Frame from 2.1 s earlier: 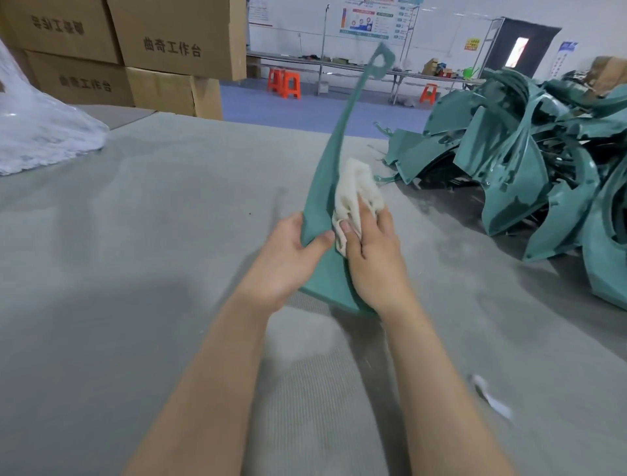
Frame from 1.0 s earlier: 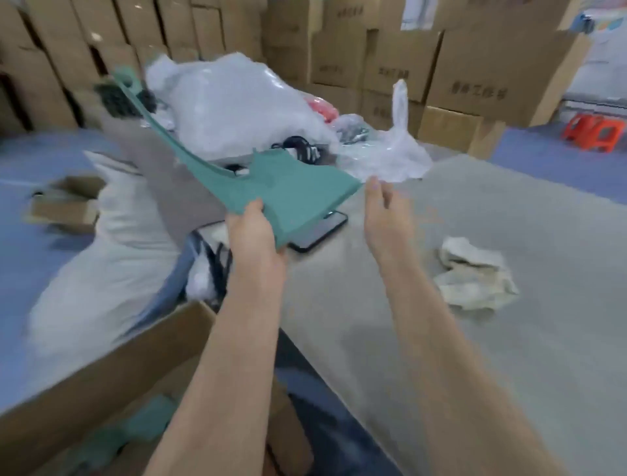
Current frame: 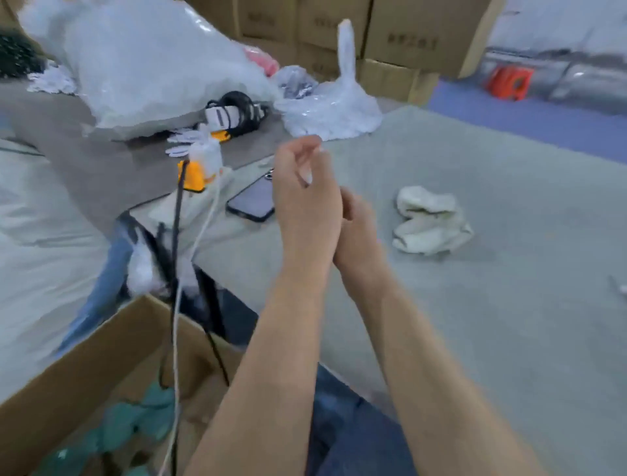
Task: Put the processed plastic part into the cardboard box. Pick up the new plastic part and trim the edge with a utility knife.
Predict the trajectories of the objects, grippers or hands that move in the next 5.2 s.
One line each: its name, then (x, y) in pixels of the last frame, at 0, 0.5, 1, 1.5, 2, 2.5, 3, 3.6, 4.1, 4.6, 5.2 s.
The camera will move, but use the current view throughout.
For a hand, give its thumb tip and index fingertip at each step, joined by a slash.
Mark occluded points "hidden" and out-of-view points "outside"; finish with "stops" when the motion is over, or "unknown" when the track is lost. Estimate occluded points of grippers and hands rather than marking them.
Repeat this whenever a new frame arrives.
green plastic part: outside outside outside outside outside (593, 241) (605, 243) outside outside outside outside
left hand: (315, 156)/(320, 143) outside outside outside outside (579, 235)/(581, 231) (584, 232)/(595, 232) (610, 259)/(603, 251) outside/(609, 276) outside outside
right hand: (315, 212)/(306, 203) outside outside outside outside outside outside outside outside outside outside

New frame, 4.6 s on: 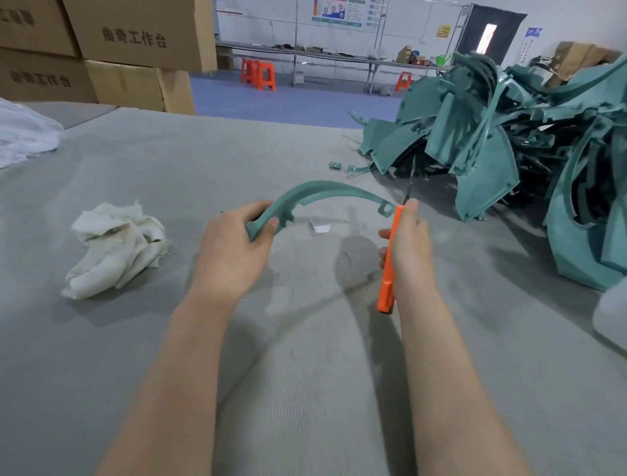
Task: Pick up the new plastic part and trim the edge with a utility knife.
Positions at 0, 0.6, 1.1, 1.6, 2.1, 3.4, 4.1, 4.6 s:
green plastic part: (313, 191) (315, 195) (315, 204) (308, 201) (312, 198) stops
orange utility knife: (396, 240) (379, 241) (347, 235) (328, 231) (321, 232) (305, 239) (365, 250) (384, 258)
right hand: (409, 200)/(395, 218) (373, 218)/(367, 240) (335, 216)/(327, 226) (317, 214)/(310, 223) (308, 216)/(301, 226) (294, 229)/(295, 235) (356, 215)/(356, 231) (380, 230)/(386, 221)

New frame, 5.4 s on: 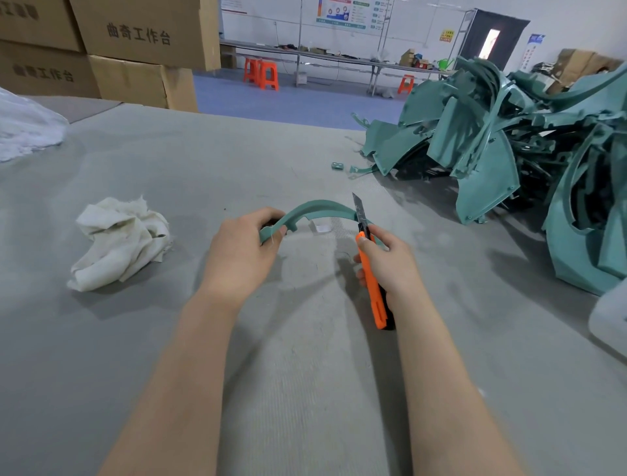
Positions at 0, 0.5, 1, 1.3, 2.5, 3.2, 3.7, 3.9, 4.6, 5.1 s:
orange utility knife: (371, 263) (354, 259) (346, 258) (340, 256) (346, 261) (331, 264) (354, 259) (344, 265) (337, 267) (327, 264)
right hand: (360, 234)/(363, 222) (340, 230)/(339, 214) (329, 228)/(327, 206) (323, 229)/(316, 208) (327, 231)/(320, 213) (310, 240)/(301, 218) (334, 227)/(329, 209) (326, 235)/(321, 216) (315, 242)/(307, 220) (307, 241)/(296, 218)

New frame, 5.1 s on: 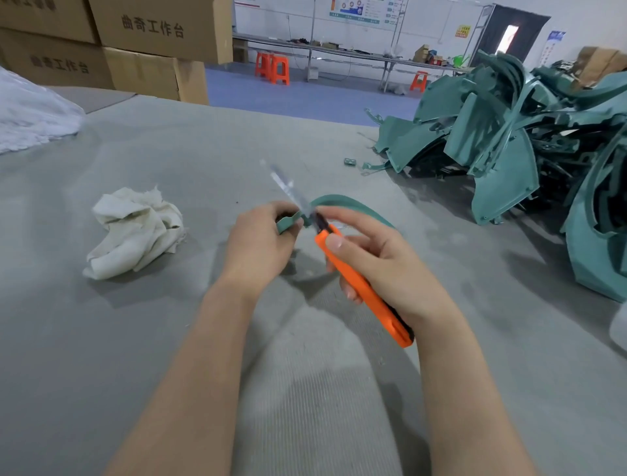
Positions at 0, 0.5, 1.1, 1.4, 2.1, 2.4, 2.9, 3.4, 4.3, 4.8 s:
green plastic part: (324, 201) (333, 201) (335, 211) (334, 214) (331, 180) (331, 186) (334, 192) (330, 191) (336, 188) (336, 177)
orange utility knife: (343, 260) (399, 261) (391, 265) (382, 263) (374, 230) (338, 229) (366, 235) (340, 241) (358, 236) (410, 257)
left hand: (294, 220)/(302, 219) (303, 217)/(316, 211) (307, 224)/(320, 221) (309, 226)/(322, 223) (293, 205)/(307, 196) (293, 208)/(302, 198) (298, 210)/(310, 203) (290, 213)/(300, 203) (291, 209)/(301, 201) (288, 199)/(299, 190)
right hand: (323, 236)/(312, 213) (393, 224)/(396, 211) (380, 230)/(379, 215) (368, 229)/(367, 214) (352, 216)/(356, 202) (334, 222)/(327, 237) (359, 220)/(352, 234) (328, 227)/(329, 248) (347, 220)/(341, 227) (405, 231)/(399, 251)

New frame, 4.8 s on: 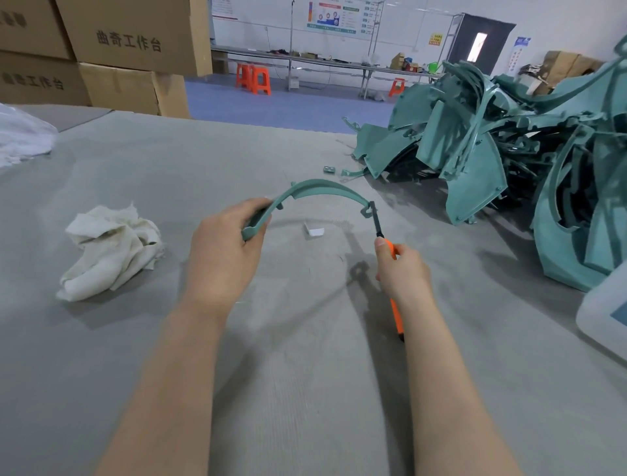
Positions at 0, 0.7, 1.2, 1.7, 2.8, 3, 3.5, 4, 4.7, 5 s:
green plastic part: (310, 187) (311, 210) (315, 220) (304, 188) (303, 189) (307, 200) (311, 216) (306, 221) (312, 223) (319, 223)
orange utility knife: (388, 260) (404, 250) (417, 257) (386, 266) (384, 273) (377, 275) (354, 279) (339, 283) (354, 282) (340, 286)
left hand: (264, 211)/(275, 201) (279, 224)/(293, 227) (288, 231)/(301, 234) (263, 212)/(277, 204) (264, 213)/(280, 208) (271, 219)/(286, 217) (277, 228)/(291, 227) (275, 233)/(289, 229) stops
right hand: (381, 235)/(378, 256) (385, 216)/(394, 219) (403, 234)/(406, 239) (397, 225)/(379, 240) (376, 235)/(358, 249) (368, 236)/(349, 251) (338, 235)/(322, 255) (320, 237)/(304, 261) (340, 234)/(320, 264) (322, 238)/(305, 270)

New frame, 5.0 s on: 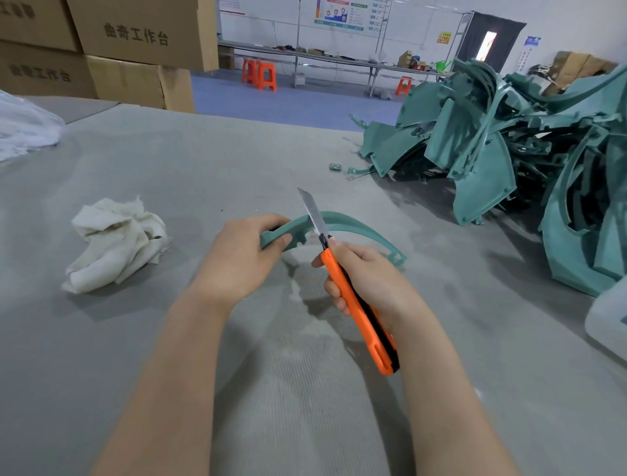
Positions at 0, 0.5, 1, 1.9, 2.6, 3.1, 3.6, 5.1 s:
orange utility knife: (346, 285) (363, 285) (359, 285) (367, 286) (370, 282) (370, 289) (373, 285) (382, 252)
left hand: (285, 230)/(297, 226) (287, 232)/(300, 229) (286, 238)/(304, 223) (271, 260)/(310, 225) (274, 259)/(313, 227) (272, 259)/(312, 226) (271, 260)/(314, 226) (288, 245)/(333, 209)
right hand: (328, 236)/(310, 267) (346, 237)/(328, 264) (341, 234)/(324, 262) (348, 238)/(337, 269) (351, 232)/(336, 260) (350, 241)/(337, 270) (356, 235)/(340, 262) (362, 215)/(373, 221)

